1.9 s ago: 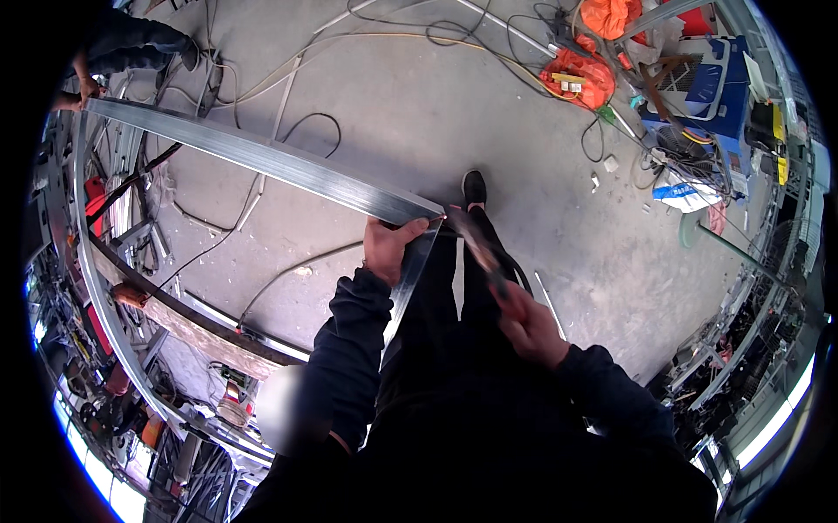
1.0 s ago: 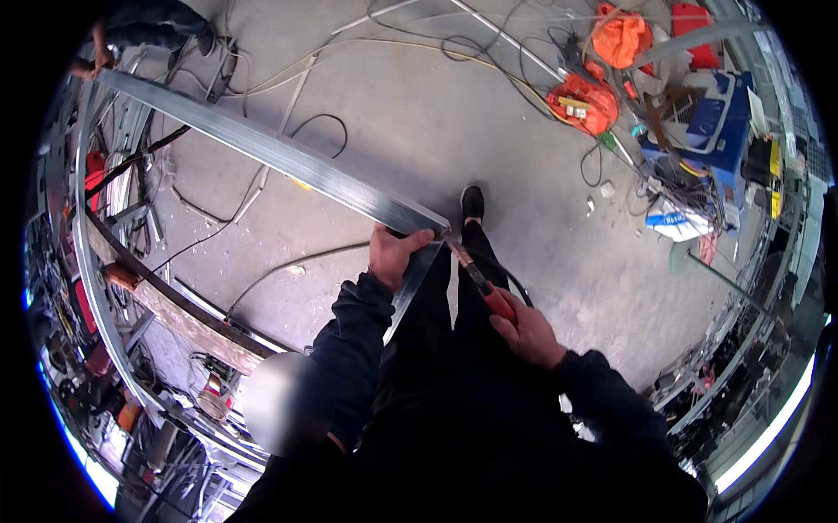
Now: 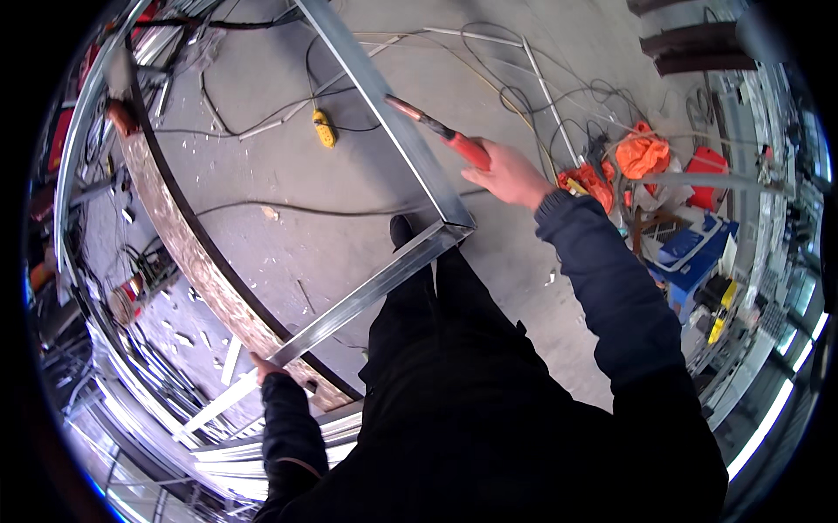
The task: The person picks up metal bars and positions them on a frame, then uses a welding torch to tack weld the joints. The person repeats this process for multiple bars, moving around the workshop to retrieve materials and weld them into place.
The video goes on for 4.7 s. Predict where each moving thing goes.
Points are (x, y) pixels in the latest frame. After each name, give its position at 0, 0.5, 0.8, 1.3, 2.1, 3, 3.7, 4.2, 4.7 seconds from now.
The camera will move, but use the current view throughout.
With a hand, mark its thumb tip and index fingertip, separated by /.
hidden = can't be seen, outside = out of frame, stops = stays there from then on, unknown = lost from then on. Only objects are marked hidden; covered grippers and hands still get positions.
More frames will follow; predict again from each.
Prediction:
red-handled welding torch: (452, 137) (392, 143) (393, 143) (392, 147) (391, 148) (619, 26) hidden hidden outside
galvanized steel tube frame: (367, 81) (380, 81) (381, 80) (385, 80) (380, 76) (353, 15) (353, 15) outside outside
left hand: (248, 352)/(265, 361) (254, 360)/(261, 355) (254, 362)/(259, 354) (243, 354)/(249, 349) (242, 348)/(247, 344) (540, 201)/(524, 185) outside outside outside
right hand: (466, 172)/(466, 144) (409, 158)/(400, 120) (411, 158)/(400, 120) (410, 161)/(398, 123) (406, 163)/(395, 126) (606, 17)/(594, 23) unknown

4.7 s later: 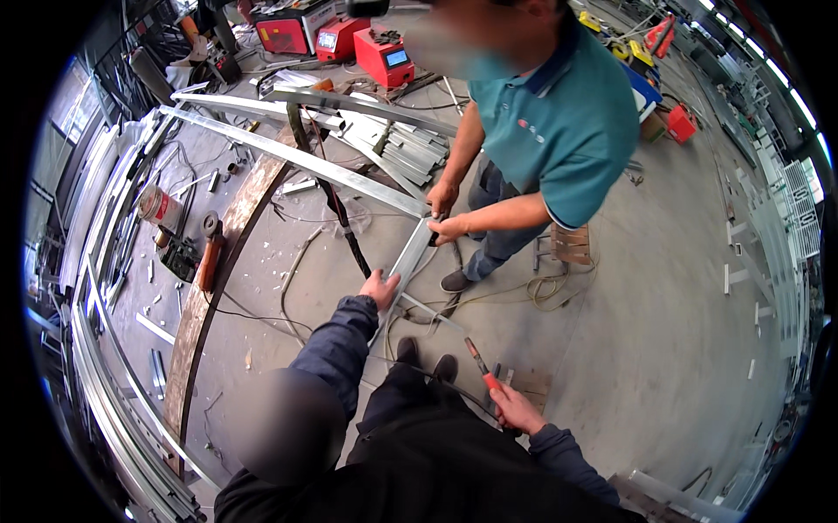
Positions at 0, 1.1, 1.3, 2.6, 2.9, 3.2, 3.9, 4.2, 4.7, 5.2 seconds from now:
red-handled welding torch: (491, 379) (466, 316) (472, 316) (533, 241) (573, 234) (571, 238) (527, 188) (508, 201) (478, 254) (474, 244)
galvanized steel tube frame: (410, 258) (302, 167) (333, 165) (334, 170) (336, 170) (327, 163) (321, 167) (316, 166) (293, 151) (304, 160)
left hand: (398, 275)/(381, 270) (433, 218)/(433, 226) (437, 220)/(438, 231) (425, 221)/(427, 234) (423, 221)/(425, 234) (430, 216)/(428, 227) (431, 223)/(428, 235) (430, 225)/(428, 235) (433, 219)/(427, 232) (429, 228)/(425, 236)
right hand: (494, 391)/(491, 385) (472, 328)/(473, 330) (473, 323)/(474, 328) (527, 248)/(520, 256) (569, 236)/(553, 244) (565, 240)/(551, 249) (519, 191)/(515, 203) (508, 204)/(502, 213) (477, 258)/(483, 259) (473, 248)/(478, 256)

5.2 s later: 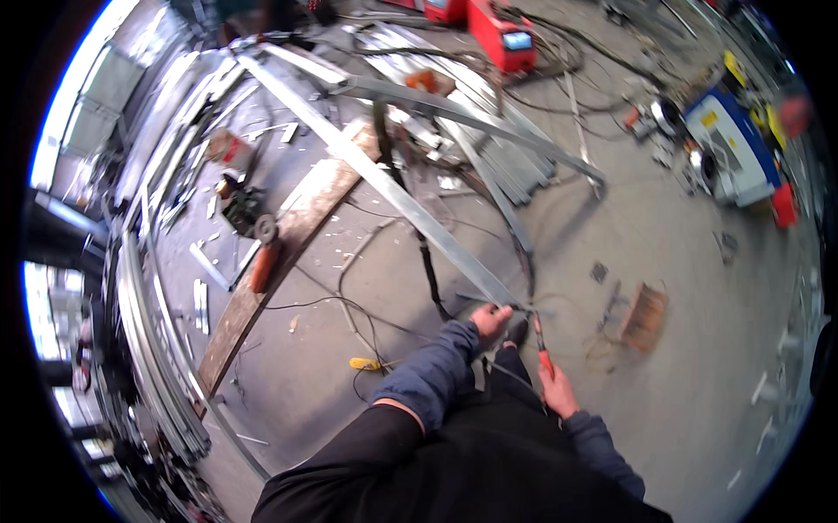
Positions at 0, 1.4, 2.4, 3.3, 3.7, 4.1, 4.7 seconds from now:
red-handled welding torch: (545, 357) (530, 353) (523, 370) (520, 379) stops
galvanized steel tube frame: (382, 183) (401, 196) (399, 210) (398, 208) (403, 210) stops
left hand: (508, 309)/(501, 307) (502, 312)/(497, 319) (489, 318)/(484, 327) stops
right hand: (541, 367)/(543, 366) (530, 365)/(529, 363) (521, 383)/(528, 372) (519, 394)/(527, 378) (523, 392)/(530, 376) (524, 390)/(528, 376) (522, 390)/(524, 380)

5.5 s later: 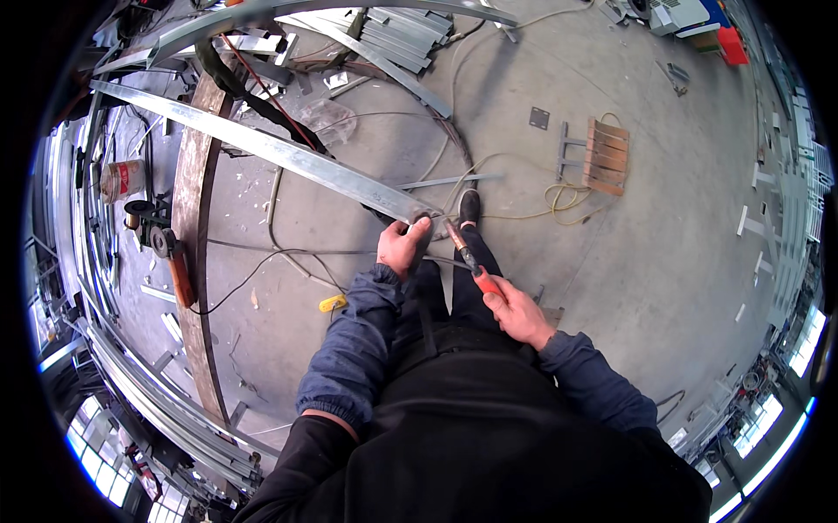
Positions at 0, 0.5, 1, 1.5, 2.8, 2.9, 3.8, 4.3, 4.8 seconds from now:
red-handled welding torch: (482, 277) (481, 275) (478, 274) (481, 275) (480, 275) (487, 274) (464, 221) (417, 276) (460, 227)
galvanized steel tube frame: (262, 145) (262, 145) (260, 144) (260, 142) (260, 146) (246, 141) (206, 127) (192, 128) (193, 127)
right hand: (487, 295)/(487, 278) (486, 294)/(486, 276) (485, 293)/(486, 278) (487, 293)/(487, 279) (487, 292)/(485, 277) (487, 291)/(482, 277) (471, 238)/(472, 240) (425, 282)/(430, 272) (472, 242)/(475, 236)

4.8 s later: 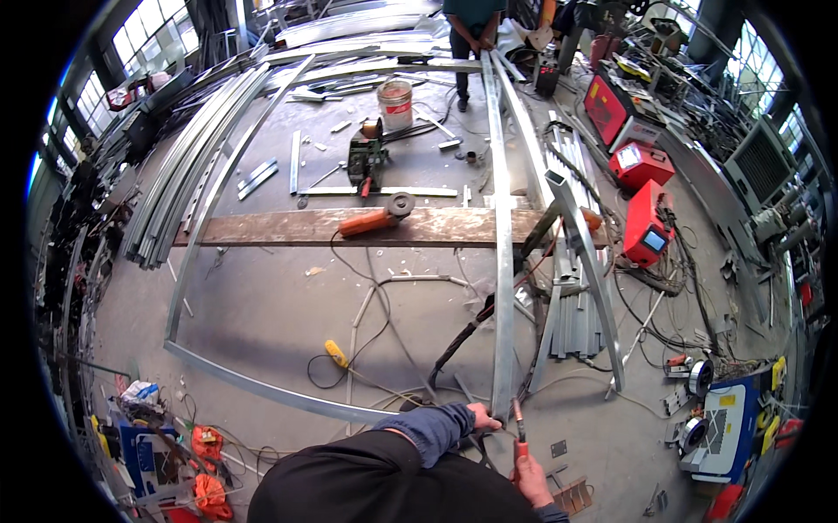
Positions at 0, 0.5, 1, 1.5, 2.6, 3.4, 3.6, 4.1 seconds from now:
red-handled welding torch: (521, 446) (525, 458) (517, 466) (510, 465) (504, 469) (505, 472) (509, 477) (502, 479)
galvanized steel tube frame: (504, 229) (507, 234) (507, 233) (504, 229) (507, 236) (504, 263) (507, 267) (506, 274)
right hand: (523, 456)/(514, 456) (521, 470)/(514, 463) (514, 475)/(503, 475) (507, 475)/(504, 467) (500, 478)/(494, 474) (504, 479)/(500, 473) (505, 483)/(498, 479) (498, 484)/(490, 485)

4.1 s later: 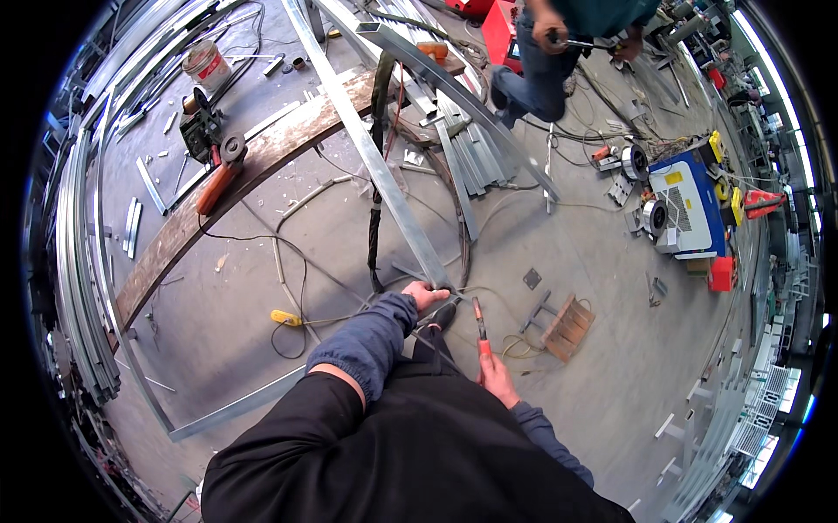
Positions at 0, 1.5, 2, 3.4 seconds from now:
red-handled welding torch: (484, 345) (498, 408) (497, 405) (504, 394)
galvanized steel tube frame: (363, 144) (360, 141) (370, 141) (383, 182)
right hand: (484, 354)/(478, 357) (495, 415)/(485, 417) (496, 413)/(486, 415) (506, 402)/(497, 400)

